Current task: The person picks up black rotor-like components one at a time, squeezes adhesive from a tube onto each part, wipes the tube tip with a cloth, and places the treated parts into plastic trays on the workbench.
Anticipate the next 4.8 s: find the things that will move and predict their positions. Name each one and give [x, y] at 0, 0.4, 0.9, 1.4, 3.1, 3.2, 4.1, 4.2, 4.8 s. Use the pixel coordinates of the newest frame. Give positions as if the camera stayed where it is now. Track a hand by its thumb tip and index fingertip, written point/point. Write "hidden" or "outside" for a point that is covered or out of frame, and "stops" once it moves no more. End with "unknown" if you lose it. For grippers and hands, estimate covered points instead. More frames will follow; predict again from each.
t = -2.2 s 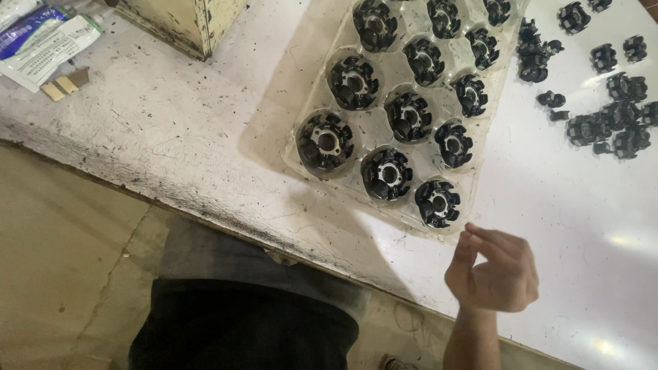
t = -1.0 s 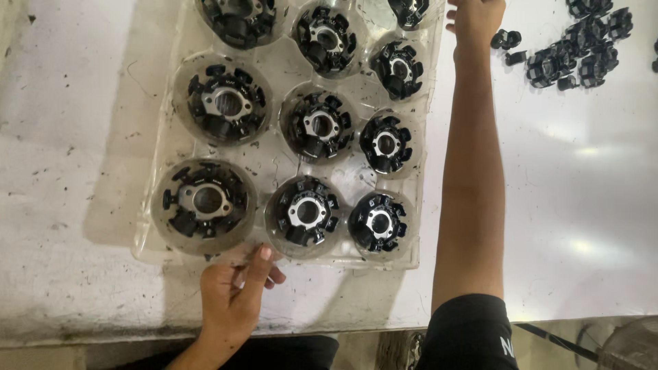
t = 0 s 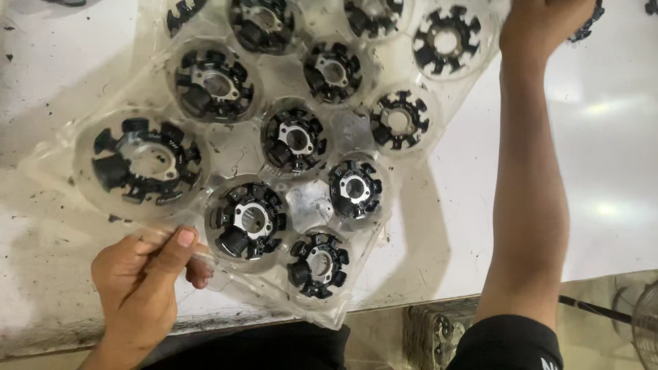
clear plastic tray of black rotors: [324, 87] [441, 163] [515, 181] [529, 178] stops
white and blue adhesive tube: hidden hidden hidden hidden hidden outside [346, 221] [345, 218] [347, 181]
black rotor with metal hub: hidden [202, 192] [202, 192] [202, 192] [202, 192] [202, 192] [202, 192] [205, 197] [101, 86]
left hand: [187, 239]/[195, 245] [304, 189]/[301, 214] [427, 149]/[399, 161] [456, 178]/[423, 182] unknown

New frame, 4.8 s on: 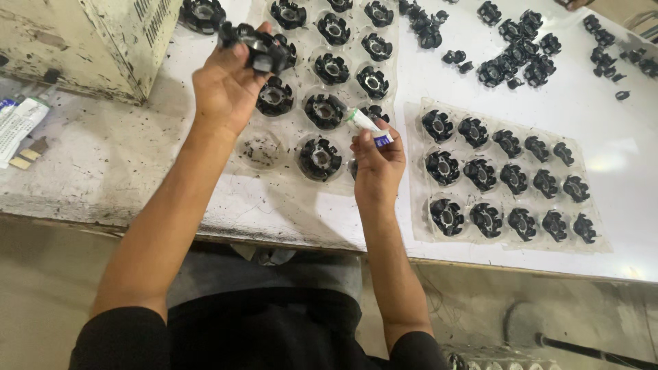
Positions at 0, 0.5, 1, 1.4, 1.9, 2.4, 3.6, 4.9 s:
white and blue adhesive tube: [368, 125] [322, 154] [313, 161] [313, 160] [314, 162] [331, 167] [339, 168] [381, 158]
black rotor with metal hub: [253, 47] [261, 92] [270, 105] [271, 106] [270, 108] [261, 114] [259, 119] [267, 144]
black rotor with metal hub: [273, 97] hidden hidden hidden hidden hidden hidden [290, 103]
left hand: [239, 39]/[246, 19] [228, 66]/[263, 53] [249, 87]/[275, 75] [254, 85]/[280, 74] [248, 83]/[273, 77] [218, 94]/[255, 81] [222, 103]/[255, 94] [289, 105]/[288, 94]
right hand: [368, 136]/[378, 125] [317, 161]/[338, 160] [321, 169]/[327, 177] [329, 174]/[323, 174] [327, 175]/[324, 178] [326, 170]/[343, 181] [333, 175]/[358, 176] [382, 167]/[400, 161]

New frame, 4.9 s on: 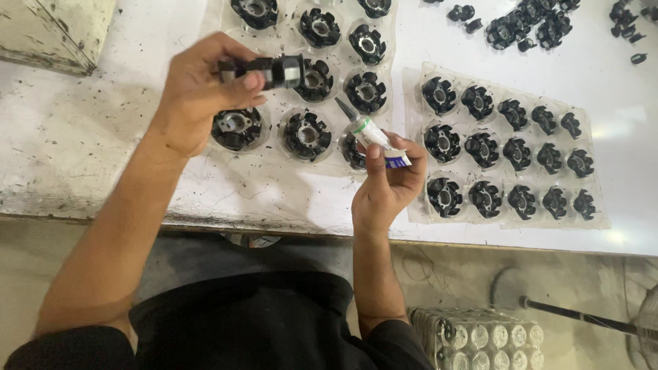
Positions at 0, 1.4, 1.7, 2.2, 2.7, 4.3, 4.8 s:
white and blue adhesive tube: [374, 139] [305, 171] [307, 174] [320, 171] [310, 177] [365, 170] [408, 175]
black rotor with metal hub: [262, 73] [241, 111] [238, 110] [240, 113] [247, 121] hidden [235, 55]
left hand: [260, 76]/[259, 61] [225, 99]/[262, 74] [216, 90]/[257, 60] [188, 82]/[245, 68] [202, 96]/[253, 83] [303, 60]/[305, 55] [340, 91]/[318, 67]
right hand: [375, 150]/[396, 143] [319, 179]/[320, 191] [321, 180]/[322, 192] [315, 171]/[335, 185] [317, 177]/[324, 194] [361, 178]/[385, 179] [404, 181]/[426, 179]

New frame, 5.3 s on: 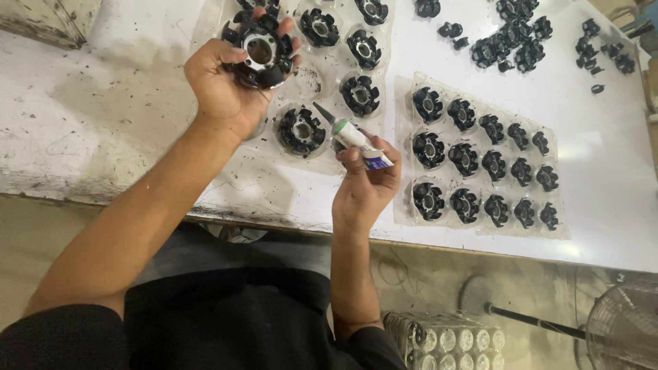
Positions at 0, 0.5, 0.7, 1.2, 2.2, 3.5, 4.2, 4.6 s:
white and blue adhesive tube: [358, 143] [315, 121] [318, 131] [309, 139] [323, 144] [329, 154] [381, 172] [375, 171]
black rotor with metal hub: [259, 50] [265, 56] [267, 60] [272, 73] [259, 78] [277, 98] [312, 83] [307, 74]
left hand: [246, 50]/[265, 12] [253, 24]/[285, 22] [258, 33]/[289, 29] [259, 44]/[291, 41] [225, 49]/[263, 43] [241, 64]/[278, 71] [320, 63]/[326, 60] [306, 147]/[288, 139]
right hand: [356, 153]/[376, 143] [314, 130]/[330, 127] [315, 139]/[330, 141] [318, 147]/[320, 151] [320, 147]/[335, 156] [328, 160]/[344, 167] [371, 172]/[395, 180] [369, 173]/[392, 181]

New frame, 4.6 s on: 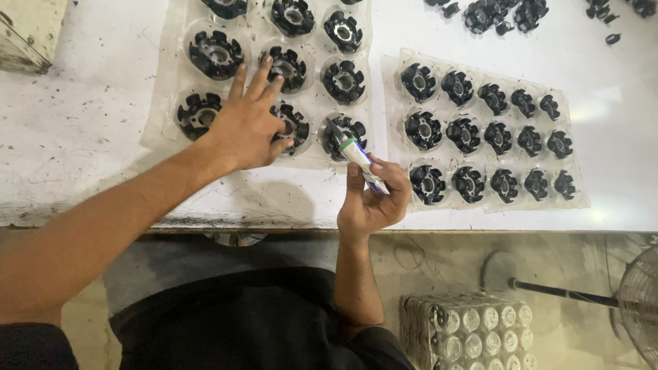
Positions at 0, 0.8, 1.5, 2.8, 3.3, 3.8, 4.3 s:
white and blue adhesive tube: [360, 161] [319, 128] [282, 151] [285, 153] [284, 161] [314, 152] [385, 162]
black rotor with metal hub: [287, 128] [162, 59] [178, 101] [192, 102] [209, 114] [219, 103] [292, 120]
left hand: [290, 144]/[272, 138] [146, 80]/[139, 14] [167, 76]/[204, 53] [154, 72]/[194, 58] [173, 87]/[215, 79] [182, 74]/[223, 71] [294, 103]/[296, 103]
right hand: [353, 164]/[378, 170] [315, 138]/[333, 129] [281, 163]/[297, 164] [282, 156]/[298, 165] [293, 166]/[297, 176] [314, 155]/[336, 161] [379, 164]/[405, 169]

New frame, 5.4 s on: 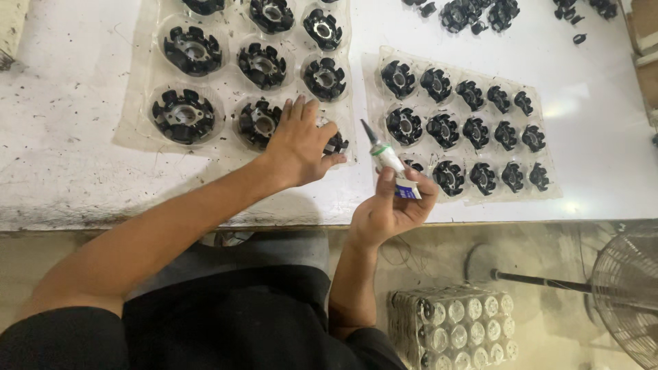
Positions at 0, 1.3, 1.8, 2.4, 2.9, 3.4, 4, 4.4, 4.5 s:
white and blue adhesive tube: [392, 166] [268, 148] [255, 151] [261, 154] [259, 151] [269, 155] [277, 159] [383, 180] [386, 180]
black rotor with metal hub: [328, 139] [176, 88] [182, 95] [179, 92] [185, 108] [193, 114] [200, 112] [304, 104] [319, 108]
left hand: [346, 160]/[330, 129] [156, 55]/[199, 44] [164, 62]/[203, 51] [147, 54]/[187, 41] [142, 81]/[185, 74] [152, 84]/[196, 82] [156, 80]/[205, 78] [301, 69]/[310, 73] [322, 80]/[326, 84]
right hand: [392, 171]/[411, 174] [266, 153]/[282, 158] [272, 160]/[268, 165] [277, 165]/[273, 166] [264, 153]/[275, 162] [271, 157]/[280, 166] [279, 162]/[295, 170] [376, 183]/[402, 192] [381, 183]/[404, 192]

